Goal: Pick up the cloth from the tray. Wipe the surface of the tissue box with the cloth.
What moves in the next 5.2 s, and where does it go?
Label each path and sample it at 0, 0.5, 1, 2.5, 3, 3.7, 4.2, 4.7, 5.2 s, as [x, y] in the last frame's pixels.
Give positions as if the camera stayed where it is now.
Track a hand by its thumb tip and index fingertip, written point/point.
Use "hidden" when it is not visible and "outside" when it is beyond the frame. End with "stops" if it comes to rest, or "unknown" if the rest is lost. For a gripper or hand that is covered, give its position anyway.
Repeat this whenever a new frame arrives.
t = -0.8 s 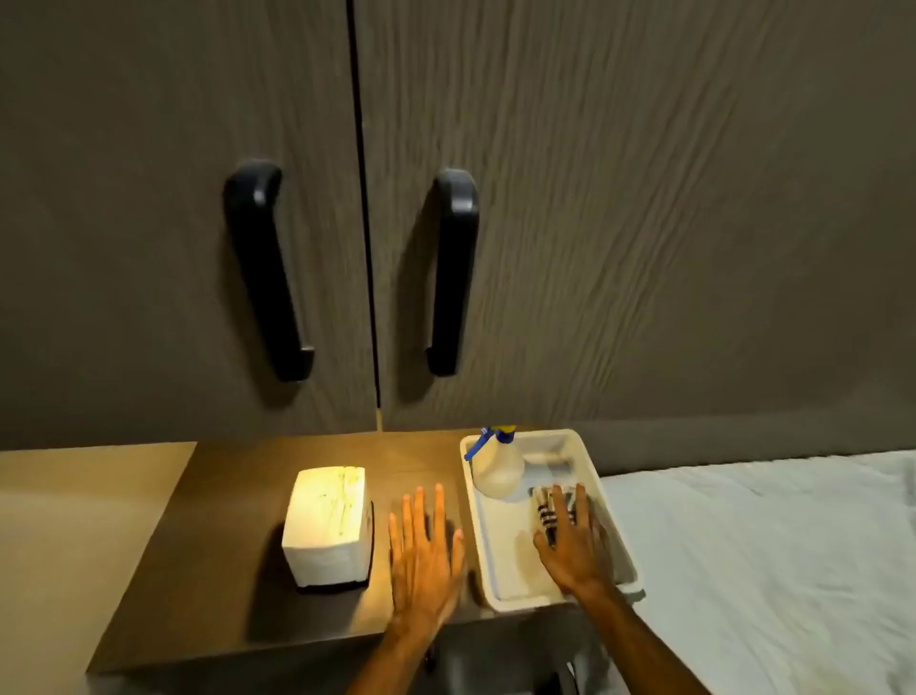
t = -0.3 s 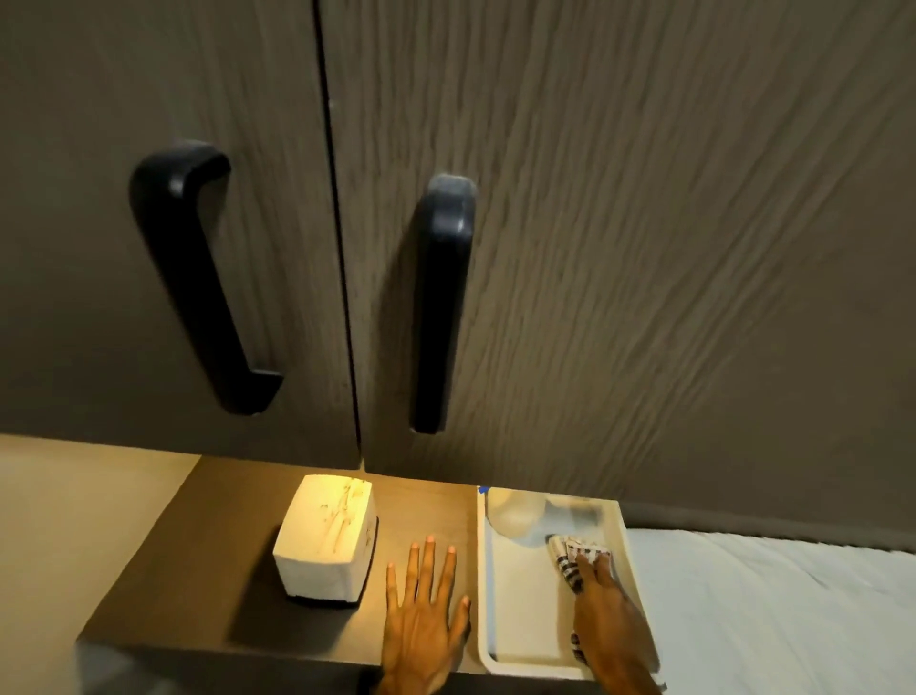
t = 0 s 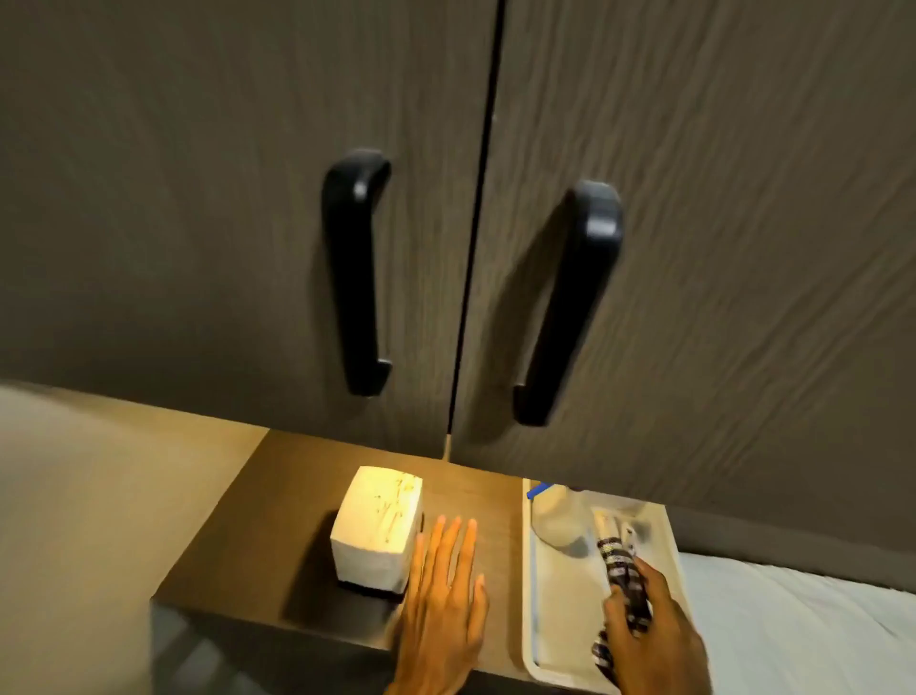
black and white checkered cloth: [623, 588] [377, 484] [389, 486] [395, 491] [394, 490] [379, 464] [375, 467] [472, 551] [429, 498]
left hand: [477, 564]/[470, 542] [360, 499]/[362, 459] [362, 495]/[363, 456] [364, 499]/[363, 460] [367, 503]/[363, 460] [363, 498]/[366, 462] [361, 497]/[366, 462] [414, 478]/[415, 454] [426, 502]/[414, 461]
right hand: [610, 589]/[628, 561] [359, 516]/[375, 485] [382, 501]/[411, 469] [379, 516]/[413, 478] [374, 516]/[407, 479] [368, 496]/[389, 451] [369, 490]/[388, 449] [481, 550]/[485, 542] [433, 500]/[436, 487]

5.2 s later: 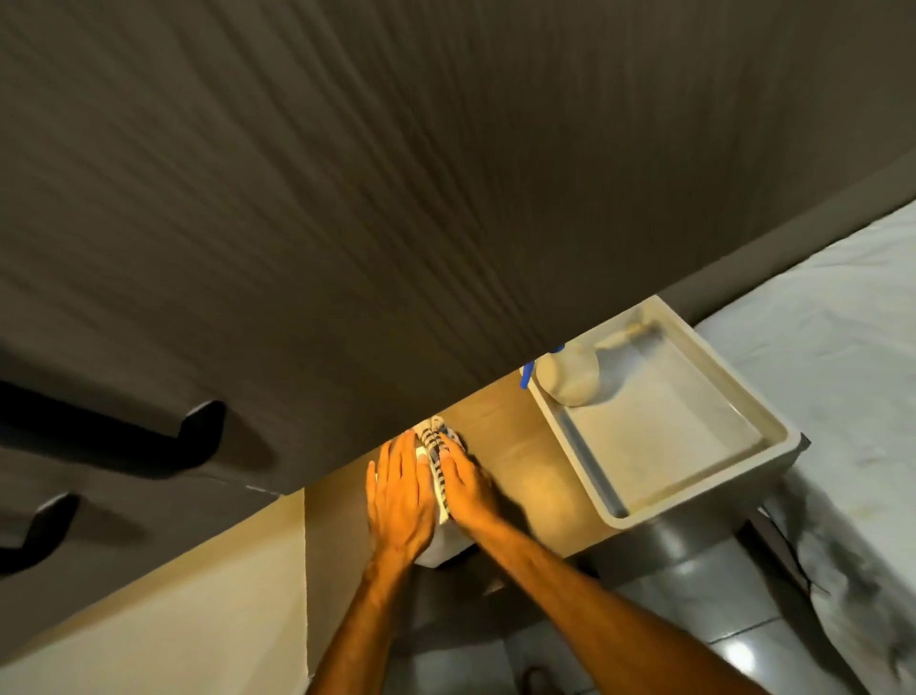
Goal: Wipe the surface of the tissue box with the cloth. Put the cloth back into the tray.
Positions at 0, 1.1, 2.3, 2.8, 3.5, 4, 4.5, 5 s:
black and white checkered cloth: [441, 456] [437, 447] [461, 476] [455, 469] [458, 490] [615, 416] [610, 442] [631, 442]
left hand: [430, 467]/[408, 436] [422, 459]/[406, 430] [423, 463]/[406, 433] [426, 460]/[410, 435] [421, 462]/[408, 435] [542, 470]/[526, 440] [573, 467]/[531, 447] [589, 476]/[532, 444]
right hand: [443, 456]/[445, 440] [444, 445]/[440, 440] [463, 493]/[462, 476] [459, 483]/[455, 471] [460, 503]/[463, 486] [623, 417]/[627, 410] [607, 473]/[610, 423] [638, 425]/[660, 412]

